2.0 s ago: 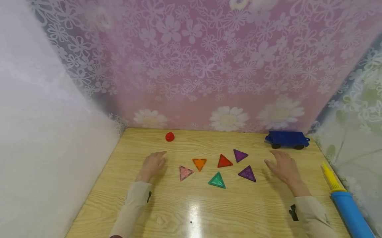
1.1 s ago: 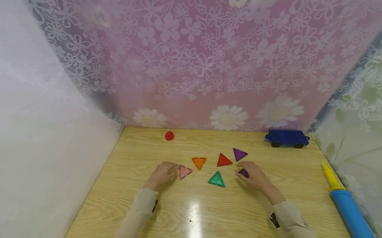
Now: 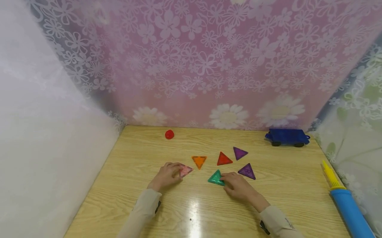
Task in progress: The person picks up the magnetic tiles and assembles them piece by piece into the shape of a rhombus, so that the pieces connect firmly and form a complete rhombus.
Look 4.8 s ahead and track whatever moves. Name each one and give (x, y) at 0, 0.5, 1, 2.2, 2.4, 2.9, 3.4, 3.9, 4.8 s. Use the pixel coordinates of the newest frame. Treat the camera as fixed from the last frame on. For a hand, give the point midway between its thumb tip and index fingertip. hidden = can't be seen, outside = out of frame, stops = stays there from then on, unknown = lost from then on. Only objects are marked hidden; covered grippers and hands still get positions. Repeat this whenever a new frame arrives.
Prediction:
pink triangular magnetic tile: (186, 171) (186, 172) (186, 172) (186, 176) (188, 176) (192, 176) (195, 176) stops
green triangular magnetic tile: (217, 178) (217, 179) (217, 178) (215, 179) (214, 179) (211, 180) (209, 181) stops
left hand: (187, 172) (187, 175) (186, 171) (190, 178) (191, 179) (197, 177) (200, 177) (203, 178) (203, 179)
right hand: (226, 182) (226, 182) (223, 177) (218, 176) (218, 176) (216, 177) (213, 178) stops

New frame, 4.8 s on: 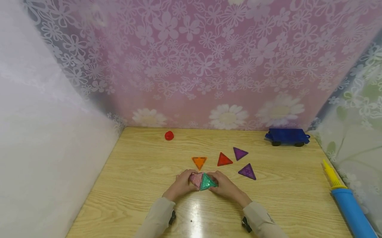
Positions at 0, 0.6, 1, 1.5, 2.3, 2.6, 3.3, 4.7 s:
orange triangular magnetic tile: (199, 162) (199, 162) (199, 162) (199, 162) (199, 162) (199, 162) (200, 164) (205, 170)
right hand: (211, 181) (210, 184) (210, 185) (210, 184) (208, 173) (205, 172) (206, 174) (213, 168)

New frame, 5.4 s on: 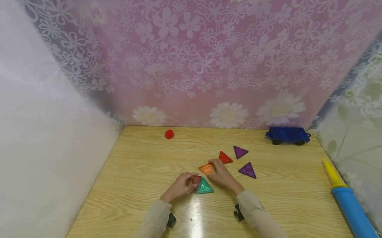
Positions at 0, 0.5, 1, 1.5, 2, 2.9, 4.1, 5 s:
orange triangular magnetic tile: (207, 169) (208, 169) (209, 170) (211, 173) (211, 174) (210, 175) (208, 178) (206, 178)
right hand: (212, 168) (214, 168) (215, 168) (218, 171) (217, 172) (216, 173) (210, 179) (211, 179)

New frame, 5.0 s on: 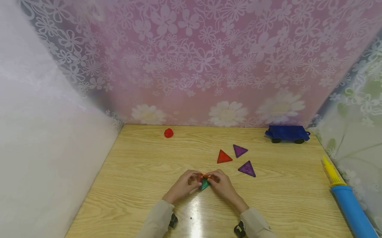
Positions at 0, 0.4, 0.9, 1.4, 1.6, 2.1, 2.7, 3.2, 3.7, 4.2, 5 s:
pink triangular magnetic tile: (199, 179) (199, 179) (199, 179) (195, 176) (193, 174) (189, 172) stops
green triangular magnetic tile: (204, 184) (205, 183) (205, 182) (201, 178) (199, 176) (196, 173) stops
orange triangular magnetic tile: (206, 177) (205, 175) (204, 174) (200, 172) (198, 169) (194, 167) stops
purple triangular magnetic tile: (247, 169) (247, 169) (247, 169) (247, 169) (247, 169) (247, 169) (246, 167) (244, 168) (240, 171) (231, 175) (222, 179)
left hand: (206, 178) (207, 178) (207, 178) (203, 175) (201, 173) (198, 170) stops
right hand: (211, 177) (211, 177) (213, 177) (224, 176) (229, 176) (241, 174) (249, 172) (247, 174) (242, 178) (235, 181) (226, 185)

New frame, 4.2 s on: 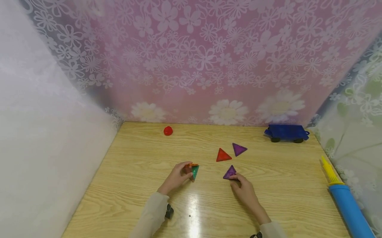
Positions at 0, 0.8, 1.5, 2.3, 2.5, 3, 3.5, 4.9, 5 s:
purple triangular magnetic tile: (230, 173) (221, 177) (214, 179) stops
red triangular magnetic tile: (223, 156) (223, 156) (223, 156) (223, 156) (223, 156) (222, 156) (222, 156) (227, 169) (227, 169)
left hand: (197, 168) (196, 168) (197, 168) (197, 163) (203, 164) (216, 180) (218, 185) (218, 176) (219, 176)
right hand: (234, 180) (225, 184) (220, 185) (225, 173) (226, 168) (227, 162) (228, 163) (234, 170) (234, 169)

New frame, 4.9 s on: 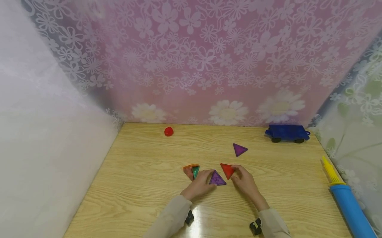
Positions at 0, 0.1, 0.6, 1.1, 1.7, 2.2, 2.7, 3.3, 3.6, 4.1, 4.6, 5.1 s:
red triangular magnetic tile: (227, 170) (228, 170) (228, 170) (228, 172) (229, 174) (227, 175) (226, 175) (225, 175) stops
right hand: (235, 171) (235, 170) (233, 168) (232, 171) (231, 173) (229, 173) (228, 173) (228, 176) (227, 177) (226, 177) (228, 173) (235, 161)

